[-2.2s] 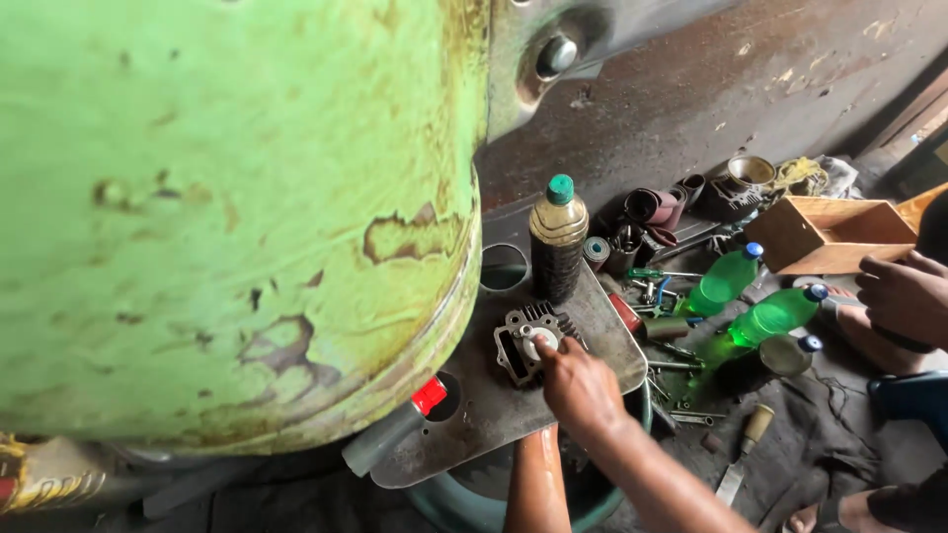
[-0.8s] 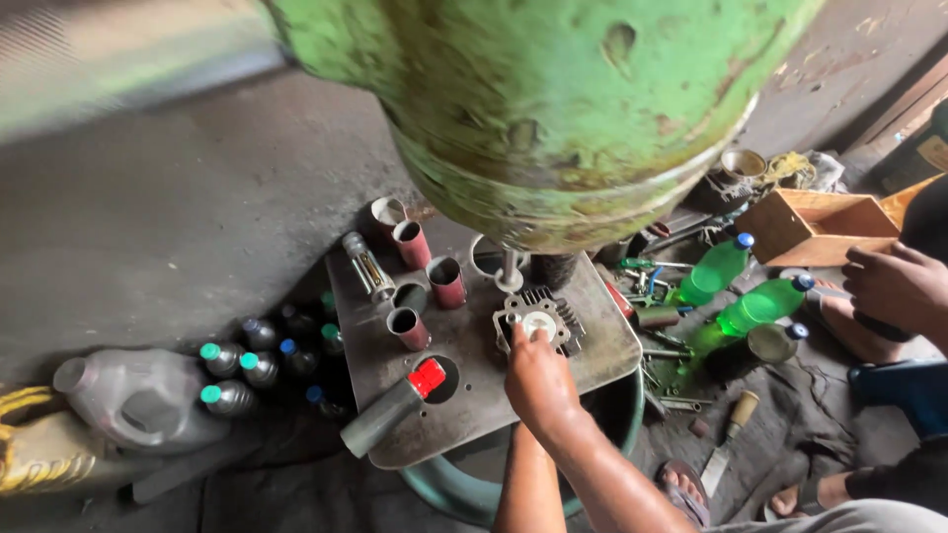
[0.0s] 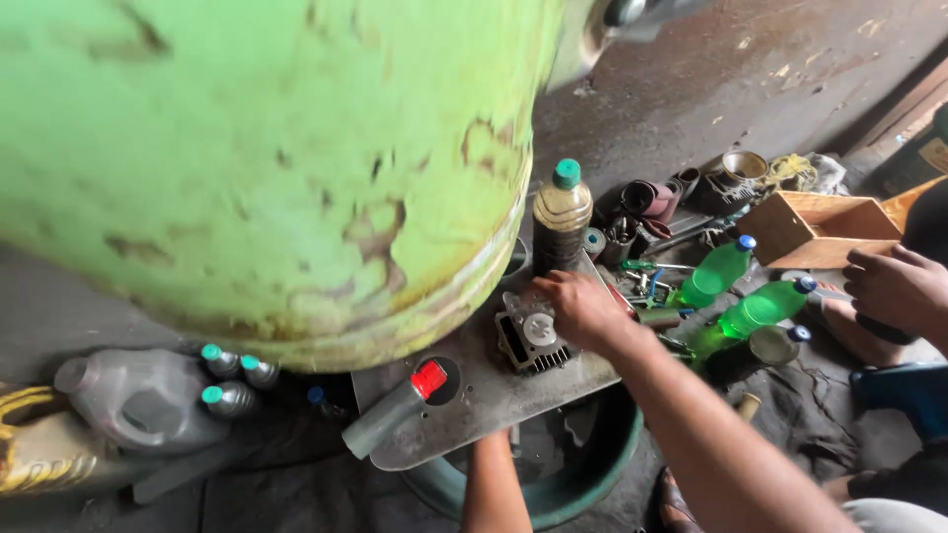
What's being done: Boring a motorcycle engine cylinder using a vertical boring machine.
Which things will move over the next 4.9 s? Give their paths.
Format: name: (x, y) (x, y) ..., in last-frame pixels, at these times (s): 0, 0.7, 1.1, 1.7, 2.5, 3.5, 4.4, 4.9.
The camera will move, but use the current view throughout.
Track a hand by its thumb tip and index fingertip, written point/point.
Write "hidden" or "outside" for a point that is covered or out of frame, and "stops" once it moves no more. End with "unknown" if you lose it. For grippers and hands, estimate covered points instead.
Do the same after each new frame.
steel bolt with washer: (530, 295) hidden hidden (578, 353) (638, 374) (635, 364) (621, 353) (604, 352)
steel combination wrench: (515, 437) (539, 421) (535, 420) (514, 436) (562, 518) (550, 507) (553, 510) (558, 513)
left hand: (513, 336)/(505, 324) (497, 350)/(505, 339) (492, 354)/(508, 340) (481, 352)/(497, 331) (560, 416)/(573, 418) (530, 397)/(540, 402) (533, 400)/(541, 405) (537, 400)/(547, 407)
right hand: (563, 316)/(525, 301) (508, 305)/(490, 269) (503, 290)/(485, 263) (594, 367)/(579, 350) (644, 395)/(632, 373) (611, 388)/(605, 371) (605, 367)/(590, 354) (598, 370)/(589, 349)

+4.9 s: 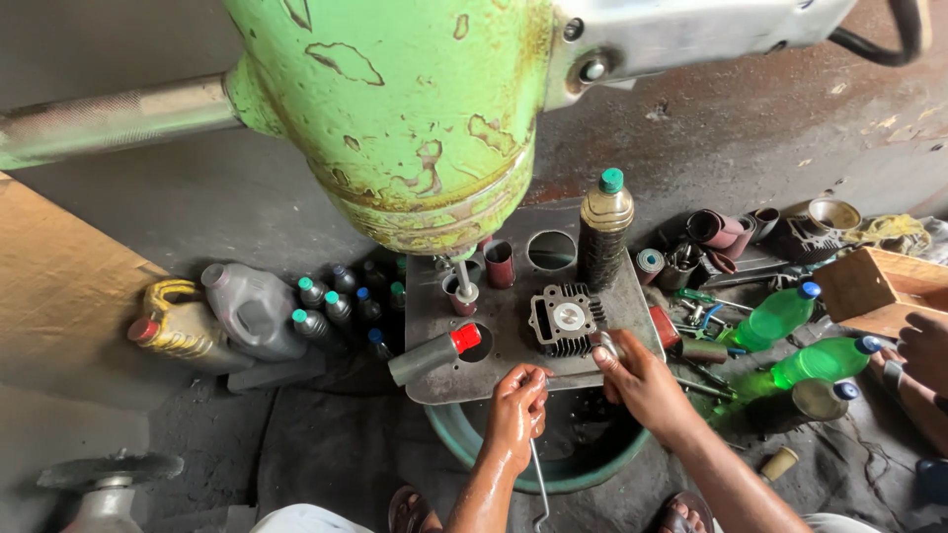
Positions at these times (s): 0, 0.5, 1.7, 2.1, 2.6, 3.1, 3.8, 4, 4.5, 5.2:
finned engine cylinder block: (566, 320) (566, 320) (566, 320) (566, 320) (587, 346) (580, 354) (574, 351) (578, 347) (571, 352) (597, 367)
silver piston: (569, 315) (569, 315) (569, 315) (569, 315) hidden hidden hidden (585, 354) (569, 342) hidden
steel combination wrench: (538, 474) (547, 473) hidden (588, 509) stops
left hand: (539, 371)/(547, 381) (534, 368)/(545, 374) (567, 368)/(559, 362) (544, 334)/(529, 320) (558, 356)/(556, 333) (584, 388)/(536, 319) (574, 403)/(551, 323) (573, 403)/(546, 323) (570, 407)/(532, 313) (552, 371)/(547, 326)
right hand: (597, 357)/(596, 341) (583, 369)/(587, 332) (539, 505)/(544, 501) (625, 382)/(630, 376) (606, 322)/(614, 312) (610, 384)/(633, 355) (592, 405)/(617, 346) (600, 398)/(629, 349) (591, 396)/(626, 346) (629, 385)/(634, 338)

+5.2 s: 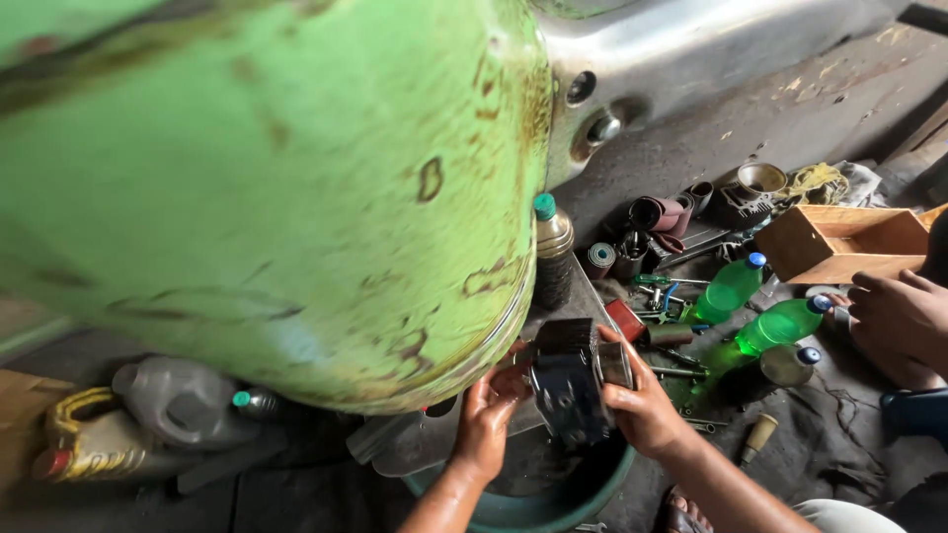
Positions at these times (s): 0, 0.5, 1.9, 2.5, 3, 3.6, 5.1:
finned engine cylinder block: (572, 382) (541, 423) (518, 388) (520, 399) (527, 390) (563, 381) (536, 334)
silver piston: hidden hidden (574, 378) (596, 371) stops
left hand: (524, 389)/(509, 337) (533, 394)/(528, 365) (479, 387)/(475, 327) (449, 386)/(488, 363) (482, 398)/(489, 333) (516, 432)/(485, 344) (540, 364)/(523, 331)
right hand: (607, 385)/(601, 327) (582, 436)/(550, 367) (559, 409)/(558, 382) (596, 391)/(594, 372) (559, 459)/(551, 399) (588, 434)/(627, 340) (541, 305)/(556, 292)

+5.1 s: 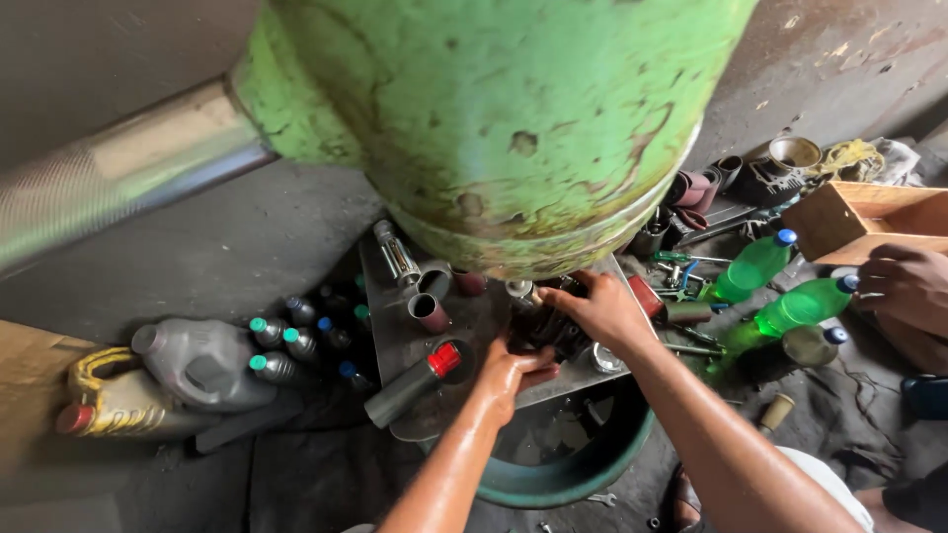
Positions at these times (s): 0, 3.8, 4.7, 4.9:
finned engine cylinder block: (545, 321) (504, 426) stops
pale yellow-green rag: hidden outside (651, 475) (522, 468)
left hand: (548, 352)/(531, 317) outside outside/(589, 481) (576, 525)/(572, 460)

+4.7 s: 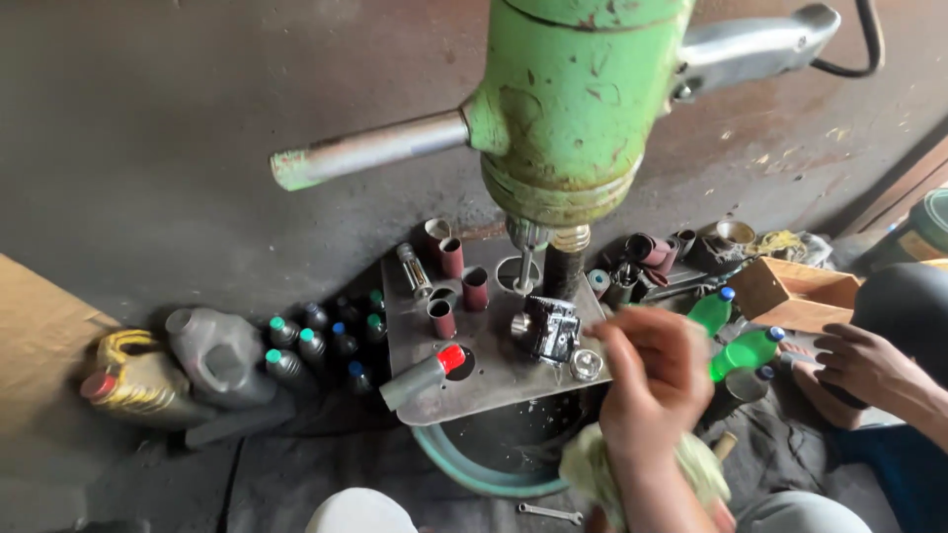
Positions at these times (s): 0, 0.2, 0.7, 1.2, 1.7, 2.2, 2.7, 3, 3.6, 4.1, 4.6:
pale yellow-green rag: (640, 471) (542, 435) (653, 466) (700, 493) (565, 485) (568, 503) (591, 436) (734, 497) (614, 508) (565, 452) (633, 499)
left hand: (572, 522)/(586, 480) (579, 500)/(576, 450) (657, 517)/(656, 482) (559, 399)/(678, 376) (597, 370)/(612, 384) (671, 328)/(747, 284) (635, 413)/(592, 361) (797, 460)/(631, 381) (530, 515)/(519, 487) (514, 466)/(529, 413) (570, 427)/(590, 393)
right hand: (591, 355)/(611, 324) (554, 422)/(563, 363) (672, 440)/(647, 402) (792, 436)/(706, 403) (584, 410)/(592, 394) (674, 478)/(638, 451) (718, 475)/(640, 441) (805, 467)/(651, 384) (603, 506)/(555, 435) (583, 482)/(577, 449) (638, 399)/(687, 369)

